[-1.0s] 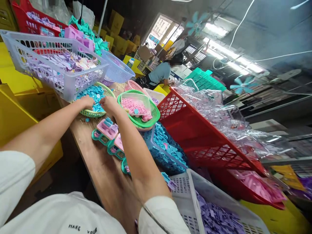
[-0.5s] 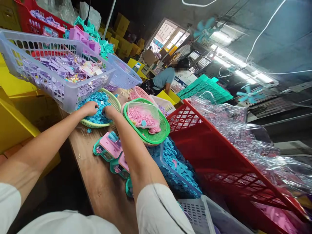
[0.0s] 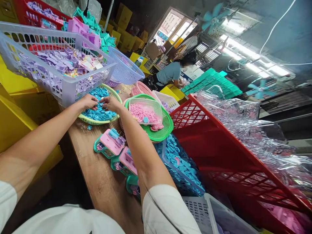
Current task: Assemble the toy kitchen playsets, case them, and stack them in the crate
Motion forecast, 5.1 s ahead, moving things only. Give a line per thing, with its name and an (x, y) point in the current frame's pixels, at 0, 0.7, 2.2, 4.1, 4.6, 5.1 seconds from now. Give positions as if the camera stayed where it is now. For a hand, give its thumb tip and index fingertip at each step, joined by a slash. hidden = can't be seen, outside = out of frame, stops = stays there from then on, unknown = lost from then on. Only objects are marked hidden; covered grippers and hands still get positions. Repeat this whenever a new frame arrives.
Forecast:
left hand: (102, 106)/(99, 104) (95, 93)/(98, 100) (102, 120)/(98, 117) (104, 92)/(103, 99) (104, 92)/(103, 99) (107, 93)/(103, 98)
right hand: (101, 107)/(98, 105) (100, 106)/(101, 108) (106, 90)/(107, 95) (102, 98)/(102, 97) (102, 112)/(102, 112) unknown

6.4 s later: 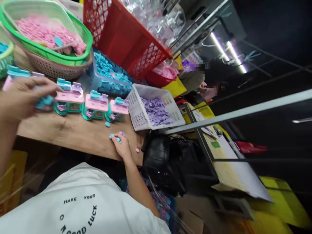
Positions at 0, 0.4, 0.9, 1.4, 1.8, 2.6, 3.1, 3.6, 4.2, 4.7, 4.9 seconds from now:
handful of small blue plastic parts: (45, 102) (106, 125) (110, 122) (113, 119) (115, 120) (120, 121) (119, 123) stops
round blue toy pan: hidden hidden hidden hidden hidden hidden hidden (130, 119) (129, 110) stops
left hand: (55, 86)/(56, 90) (114, 126)/(110, 127) (120, 111)/(120, 106) (116, 114)/(118, 112) (116, 114)/(117, 113) (128, 110)/(128, 118) (125, 116)/(127, 120) (132, 118)/(128, 123) (128, 122)/(128, 123) stops
right hand: (111, 136)/(111, 140) (120, 138)/(118, 133) (123, 135)/(119, 133) (123, 129)/(120, 130) (129, 110)/(126, 111) (133, 113)/(128, 112) (125, 124)/(122, 121) (129, 119)/(126, 118) (130, 112)/(127, 109) stops

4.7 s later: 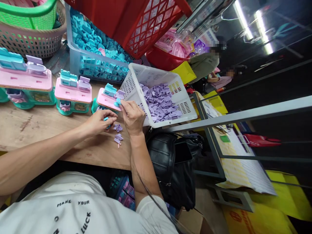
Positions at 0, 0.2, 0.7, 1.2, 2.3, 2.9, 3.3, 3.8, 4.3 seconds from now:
handful of small blue plastic parts: (107, 120) (107, 122) (106, 121) (107, 122) (89, 128) (94, 129) (82, 126) (74, 131) (73, 116)
left hand: (117, 119)/(118, 121) (118, 118)/(118, 120) (117, 117)/(115, 120) (117, 120)/(116, 123) (92, 115)/(98, 119) (96, 127)/(90, 127) (93, 124)/(91, 123) (80, 125)/(79, 129) (79, 90)/(75, 92)
right hand: (120, 105)/(117, 101) (121, 105)/(117, 102) (122, 106)/(116, 102) (123, 105)/(117, 99) (93, 129)/(89, 126) (96, 119)/(93, 110) (93, 118)/(88, 108) (75, 119)/(72, 123) (76, 93)/(70, 90)

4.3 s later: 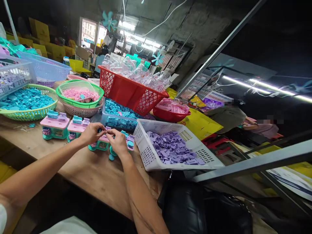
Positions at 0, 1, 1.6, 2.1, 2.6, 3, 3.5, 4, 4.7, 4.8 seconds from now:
handful of small blue plastic parts: (101, 148) (102, 132) (103, 133) (103, 135) (100, 141) (98, 147) (95, 155) hidden hidden hidden
round blue toy pan: hidden (113, 156) (113, 156) (113, 156) (113, 156) (113, 156) (112, 156) (110, 147) (108, 135) (109, 135)
left hand: (108, 132)/(105, 133) (107, 133)/(106, 132) (107, 134)/(107, 133) (108, 133)/(106, 132) (107, 133)/(107, 133) (107, 135)/(104, 137) (104, 153)/(102, 154) (102, 150)/(105, 147) (99, 143)/(103, 139) (99, 143)/(103, 139)
right hand: (106, 134)/(103, 132) (116, 128)/(112, 129) (119, 128)/(116, 129) (118, 129)/(115, 129) (110, 135)/(107, 133) (110, 136)/(108, 137) (115, 156)/(112, 157) (114, 144)/(112, 143) (109, 136)/(109, 136) (109, 136)/(109, 136)

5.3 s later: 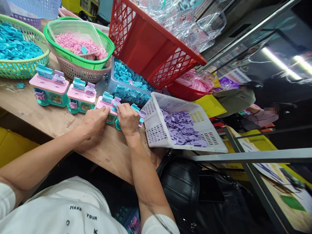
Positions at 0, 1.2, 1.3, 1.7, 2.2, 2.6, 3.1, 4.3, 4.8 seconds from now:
handful of small blue plastic parts: hidden hidden hidden (87, 137) (87, 131) (81, 122) stops
small blue toy burner: hidden hidden hidden hidden (103, 127) (95, 100) hidden (90, 100) (89, 100)
left hand: (103, 116)/(107, 111) (105, 115)/(108, 114) (103, 117)/(108, 115) (87, 135)/(88, 137) (89, 120)/(91, 124) (83, 112)/(87, 115) (80, 113)/(85, 115) (84, 118)/(88, 117) (82, 116)/(89, 116)
right hand: (116, 107)/(116, 108) (117, 111)/(114, 114) (118, 111)/(115, 114) (104, 125)/(100, 125) (105, 124)/(103, 118) (89, 102)/(91, 99) (90, 100)/(86, 98) (90, 97)/(87, 100) (90, 98)/(87, 100)

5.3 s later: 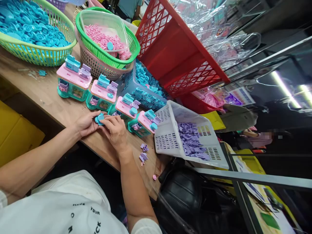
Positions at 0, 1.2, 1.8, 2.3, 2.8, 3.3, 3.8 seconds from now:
handful of small blue plastic parts: (99, 119) (98, 121) (99, 122) (98, 122) (98, 120) (98, 121) (90, 120)
round blue toy pan: hidden (114, 89) (111, 93) (111, 93) (109, 95) stops
left hand: (100, 112)/(106, 113) (101, 113)/(104, 113) (101, 114)/(104, 113) (101, 114)/(105, 114) (94, 107)/(104, 109) (98, 110)/(103, 113) (98, 109)/(96, 112)
right hand: (99, 125)/(99, 122) (116, 92)/(112, 90) (112, 94)/(109, 96) (112, 94)/(109, 96) (109, 100)/(106, 99) (103, 113)/(101, 113) (96, 113)/(92, 110)

